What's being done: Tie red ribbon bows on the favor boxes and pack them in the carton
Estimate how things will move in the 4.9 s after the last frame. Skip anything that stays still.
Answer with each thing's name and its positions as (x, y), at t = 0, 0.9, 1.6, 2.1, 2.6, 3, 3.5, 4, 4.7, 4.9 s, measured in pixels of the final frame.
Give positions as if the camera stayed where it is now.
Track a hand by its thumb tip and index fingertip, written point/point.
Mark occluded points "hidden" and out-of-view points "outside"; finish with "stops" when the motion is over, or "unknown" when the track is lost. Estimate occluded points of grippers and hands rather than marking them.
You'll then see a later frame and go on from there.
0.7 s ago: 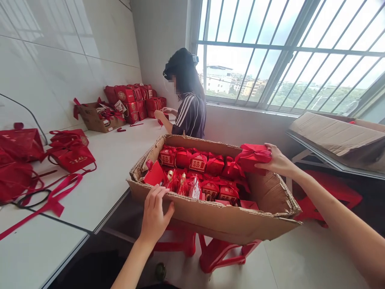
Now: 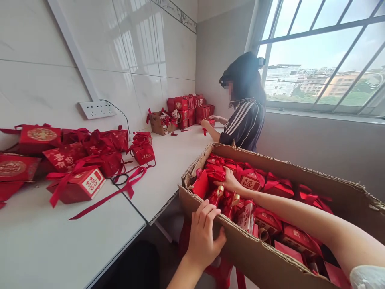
red favor box with ribbon bow: (218, 174) (205, 181) hidden hidden hidden hidden hidden hidden hidden hidden
red favor box with gold lettering and ribbon: (81, 184) (81, 184) (79, 193) (63, 260) (54, 274) (44, 285) outside outside (47, 281) (48, 280)
left hand: (216, 225)/(220, 211) (154, 231)/(160, 216) (34, 245)/(47, 243) (13, 248)/(22, 242) unknown

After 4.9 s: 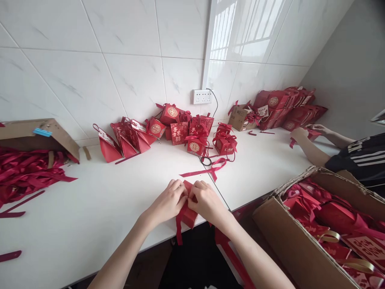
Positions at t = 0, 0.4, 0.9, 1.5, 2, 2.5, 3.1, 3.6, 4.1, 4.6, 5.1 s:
red favor box with gold lettering and ribbon: (188, 206) (191, 206) (190, 206) (188, 206) (195, 222) (196, 217) (192, 212) (189, 209) (188, 213) (185, 214) (186, 219)
left hand: (185, 195)/(186, 200) (185, 194)/(187, 199) (183, 197)/(186, 200) (184, 198)/(186, 201) (195, 207)/(192, 203) (194, 209)/(191, 204) (185, 199)/(186, 205) (171, 189)/(174, 191) (138, 187)/(150, 187) (138, 176)/(150, 173) (167, 175)/(169, 174)
right hand: (193, 198)/(192, 202) (194, 197)/(193, 202) (193, 200)/(191, 202) (191, 200)/(190, 202) (193, 206)/(195, 204) (192, 207)/(189, 208) (198, 209)/(201, 208) (199, 201)/(202, 200) (210, 184)/(207, 187) (239, 164)/(239, 173) (206, 162)/(206, 165)

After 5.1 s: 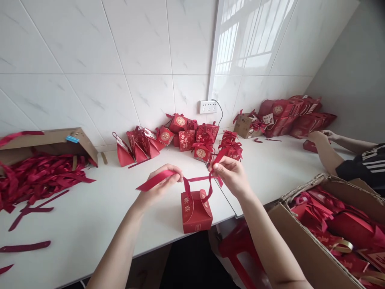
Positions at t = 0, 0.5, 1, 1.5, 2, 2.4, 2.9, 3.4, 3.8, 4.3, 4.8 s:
left hand: (179, 175)/(180, 175) (181, 167)/(181, 167) (192, 163)/(192, 171) (201, 164)/(203, 166) (194, 156)/(196, 161) (197, 163)/(198, 170) (200, 173)/(204, 178) (197, 172)/(202, 174) (175, 177)/(176, 182) (153, 197)/(149, 206) (155, 203)/(150, 207)
right hand: (213, 164)/(213, 168) (207, 158)/(208, 163) (212, 152)/(211, 156) (197, 160)/(198, 163) (202, 161)/(211, 144) (204, 179)/(203, 172) (202, 173)/(204, 172) (205, 167)/(205, 165) (228, 169)/(233, 169) (246, 192)/(254, 197) (245, 201)/(252, 204)

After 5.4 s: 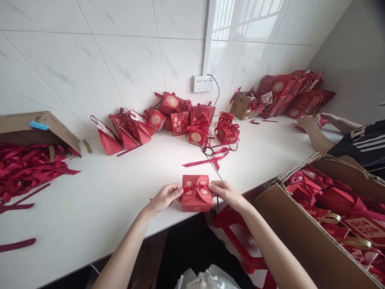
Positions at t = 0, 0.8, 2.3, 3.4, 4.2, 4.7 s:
left hand: (185, 187)/(177, 198) (181, 189)/(173, 198) (198, 172)/(197, 172) (195, 185)/(197, 186) (192, 179)/(196, 190) (184, 182)/(185, 190)
right hand: (207, 183)/(211, 193) (213, 184)/(217, 191) (194, 183)/(201, 180) (197, 182)/(200, 184) (201, 187)/(198, 188) (215, 186)/(205, 191)

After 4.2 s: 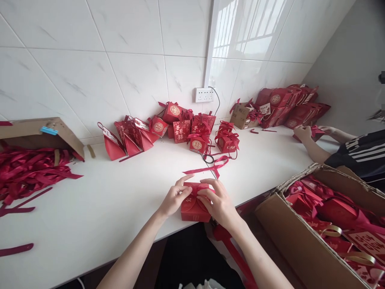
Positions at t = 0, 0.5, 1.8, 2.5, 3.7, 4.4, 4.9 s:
left hand: (193, 187)/(197, 198) (184, 189)/(186, 198) (182, 198)/(180, 206) (181, 196)/(179, 202) (193, 194)/(193, 195) (193, 196)/(194, 198) (193, 196)/(197, 193)
right hand: (201, 194)/(198, 195) (216, 194)/(205, 198) (205, 190)/(212, 202) (218, 183)/(219, 196) (210, 184)/(215, 197) (203, 177)/(207, 182) (190, 175)/(190, 176)

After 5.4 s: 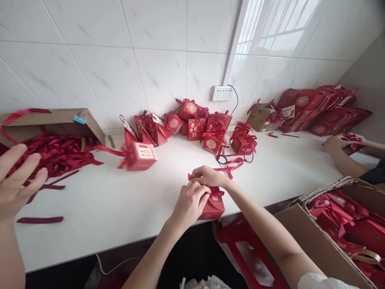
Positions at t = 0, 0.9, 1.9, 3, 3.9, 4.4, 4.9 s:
red favor box with gold lettering and ribbon: (210, 202) (209, 201) (209, 201) (206, 200) (207, 196) (210, 186) (222, 181)
left hand: (206, 194)/(209, 194) (206, 195)/(207, 197) (206, 195)/(207, 198) (200, 197)/(189, 208) (195, 191)/(191, 181) unknown
right hand: (193, 181)/(193, 185) (203, 176)/(203, 171) (197, 173)/(200, 174) (216, 191)/(225, 202) (221, 208)/(219, 197) (209, 206)/(220, 179) (219, 197)/(234, 172)

